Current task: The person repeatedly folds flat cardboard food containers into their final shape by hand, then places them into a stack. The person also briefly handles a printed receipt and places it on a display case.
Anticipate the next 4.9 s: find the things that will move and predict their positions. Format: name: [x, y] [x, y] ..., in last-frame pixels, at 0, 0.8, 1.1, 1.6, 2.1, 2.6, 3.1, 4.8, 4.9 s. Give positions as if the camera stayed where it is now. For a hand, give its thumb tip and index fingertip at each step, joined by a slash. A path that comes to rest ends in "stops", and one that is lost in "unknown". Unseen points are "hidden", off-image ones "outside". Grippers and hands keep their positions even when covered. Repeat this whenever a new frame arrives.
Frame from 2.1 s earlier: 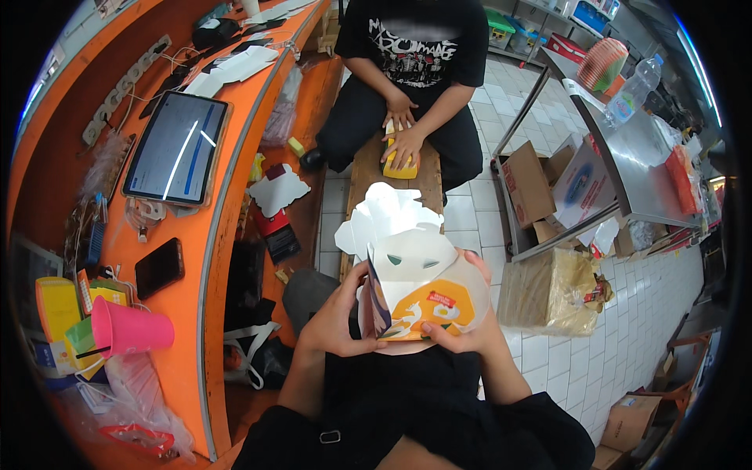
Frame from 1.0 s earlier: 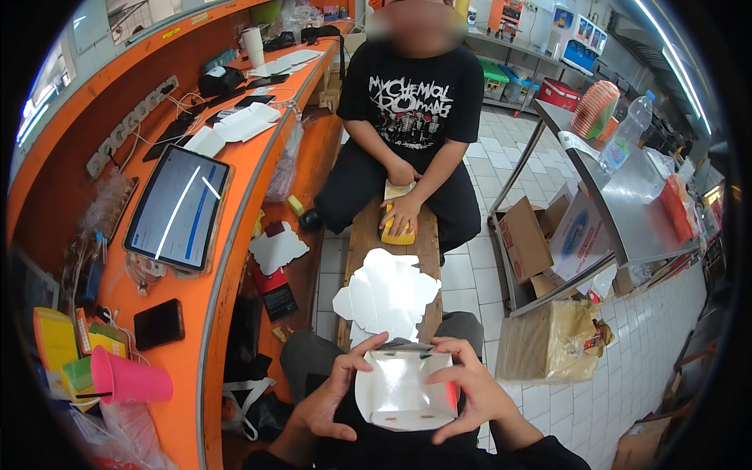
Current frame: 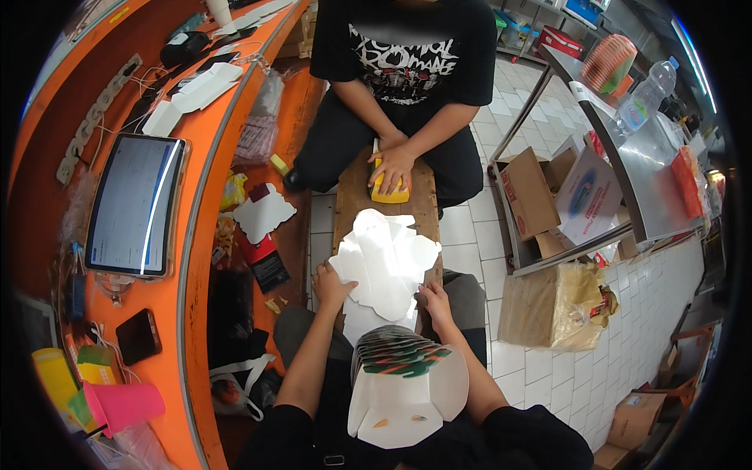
colorful cardboard food container: [384, 263] [404, 235] [416, 237] [401, 235] [376, 221] [388, 263] [365, 287] [349, 281] [354, 273]
left hand: [354, 285]/[325, 262] [343, 256]/[332, 239] [356, 266]/[342, 247] [344, 202]/[420, 208] [388, 262]/[397, 236] [371, 263]/[360, 210] [374, 261]/[373, 226] [337, 286]/[337, 217] [340, 291]/[335, 220]
right hand: [420, 287]/[426, 283] [456, 252]/[455, 232] [473, 255]/[472, 241] [430, 277]/[432, 262] [419, 270]/[429, 246] [417, 288]/[437, 214] [392, 264]/[385, 227] [410, 323]/[403, 319] [407, 315]/[400, 307]

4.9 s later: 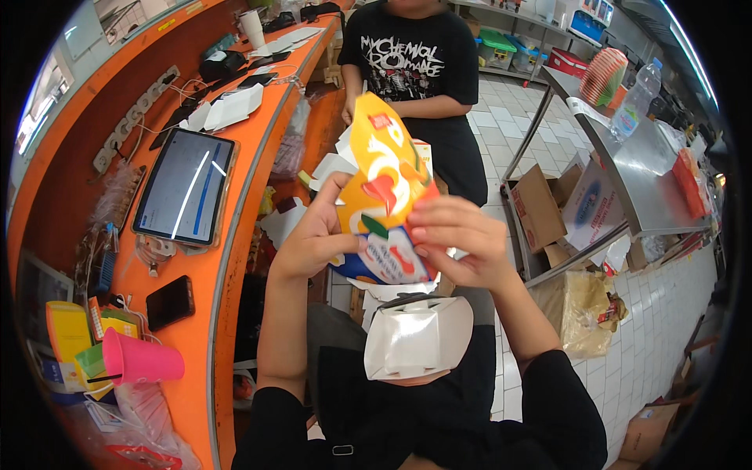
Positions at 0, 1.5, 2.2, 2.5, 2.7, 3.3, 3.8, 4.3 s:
colorful cardboard food container: [383, 200] [372, 214] [397, 209] [402, 208] [390, 233] [401, 245] [409, 253] [487, 257]
left hand: [370, 230]/[368, 183] [361, 247]/[374, 212] [369, 232]/[390, 214] [383, 237]/[365, 202] [381, 244]/[383, 218] [400, 253]/[401, 217] [414, 268]/[410, 211] [439, 340]/[435, 328]
right hand: [420, 253]/[414, 238] [420, 265]/[432, 202] [418, 273]/[500, 151] [418, 284]/[478, 165] [421, 273]/[424, 206] [445, 220]/[428, 200] [459, 239]/[447, 187] [532, 316]/[517, 169]

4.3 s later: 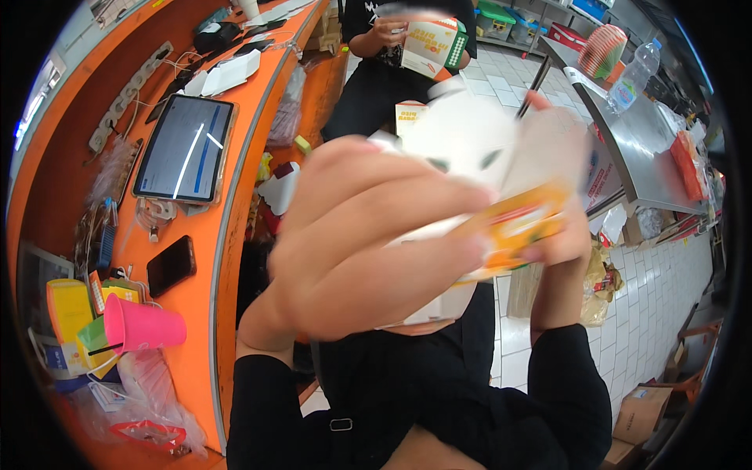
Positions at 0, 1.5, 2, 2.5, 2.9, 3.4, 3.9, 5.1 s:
colorful cardboard food container: [488, 188] [427, 297] stops
colorful cardboard food container: hidden [403, 221] [404, 223] [424, 187] [433, 154] [408, 141] [400, 151] [472, 151]
left hand: [445, 271]/[441, 252] [378, 236]/[353, 213] [373, 232]/[359, 219] [372, 200]/[356, 189] [390, 189]/[390, 191] [406, 153]/[421, 147] [403, 171]/[413, 157] [454, 196]/[483, 142]
right hand: [533, 255]/[513, 119] [458, 240]/[457, 238] [427, 245]/[435, 239] [471, 206]/[470, 193] [492, 170]/[500, 162] [444, 177]/[452, 169] [438, 182]/[445, 151] [510, 132]/[513, 110]

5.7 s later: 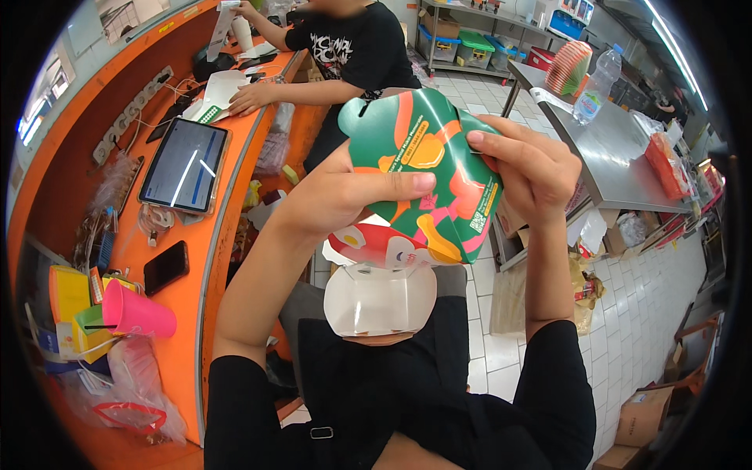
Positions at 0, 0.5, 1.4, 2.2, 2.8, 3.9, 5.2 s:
colorful cardboard food container: [421, 179] [408, 241] [438, 272] [408, 196] [425, 195] [437, 198] [478, 241]
left hand: [427, 184]/[439, 144] [258, 113]/[491, 138] [302, 147]/[448, 158] [443, 223]/[464, 223] [446, 220]/[478, 198] [458, 226]/[481, 199] [464, 301]/[516, 220]
right hand: [483, 151]/[469, 129] [496, 319]/[488, 304] [562, 295]/[523, 266] [484, 249]/[497, 239] [479, 253]/[513, 167] [497, 251]/[504, 125] [543, 205]/[542, 180]

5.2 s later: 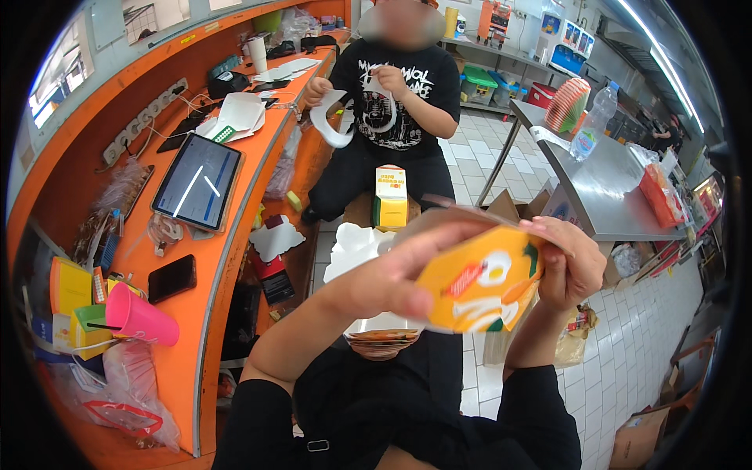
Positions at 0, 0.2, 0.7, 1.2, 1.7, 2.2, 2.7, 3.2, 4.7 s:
colorful cardboard food container: [479, 270] [478, 262] [461, 266] [465, 292] [446, 270] [400, 289] [380, 304] [384, 313] [344, 253]
stack of nested cardboard containers: [382, 343] [382, 343] [382, 343] [382, 343] [382, 342] [383, 349] [388, 354] [389, 361] [365, 274]
left hand: [469, 316]/[511, 253] [485, 284]/[486, 259] [478, 287]/[483, 245] [475, 325]/[506, 296] [371, 323]/[371, 291] [370, 338]/[359, 275] [366, 355]/[350, 272] [367, 366]/[349, 288] [360, 233]/[352, 214]
right hand: [535, 240]/[535, 219] [528, 246]/[531, 229] [505, 267]/[503, 244] [496, 330]/[480, 227] [481, 298]/[465, 250] [419, 313]/[436, 247] [407, 350]/[412, 278] [413, 365]/[407, 302] [376, 295]/[387, 255]

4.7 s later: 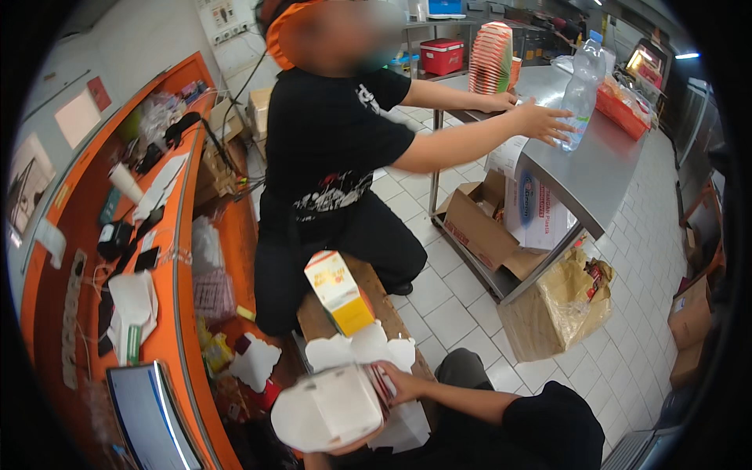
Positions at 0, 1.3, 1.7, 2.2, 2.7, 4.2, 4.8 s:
white printed receipt: [508, 155] [508, 155] [439, 162] [416, 195] [381, 252] [537, 345] [563, 241]
left hand: [332, 391]/[310, 368] outside outside outside outside [597, 351]/[523, 341] [599, 241]/[565, 226]
right hand: [385, 407]/[372, 362] [472, 161]/[471, 152] [418, 168]/[423, 154] [404, 183]/[396, 190] [399, 238]/[393, 240] [608, 362]/[572, 325] [573, 166]/[561, 188]

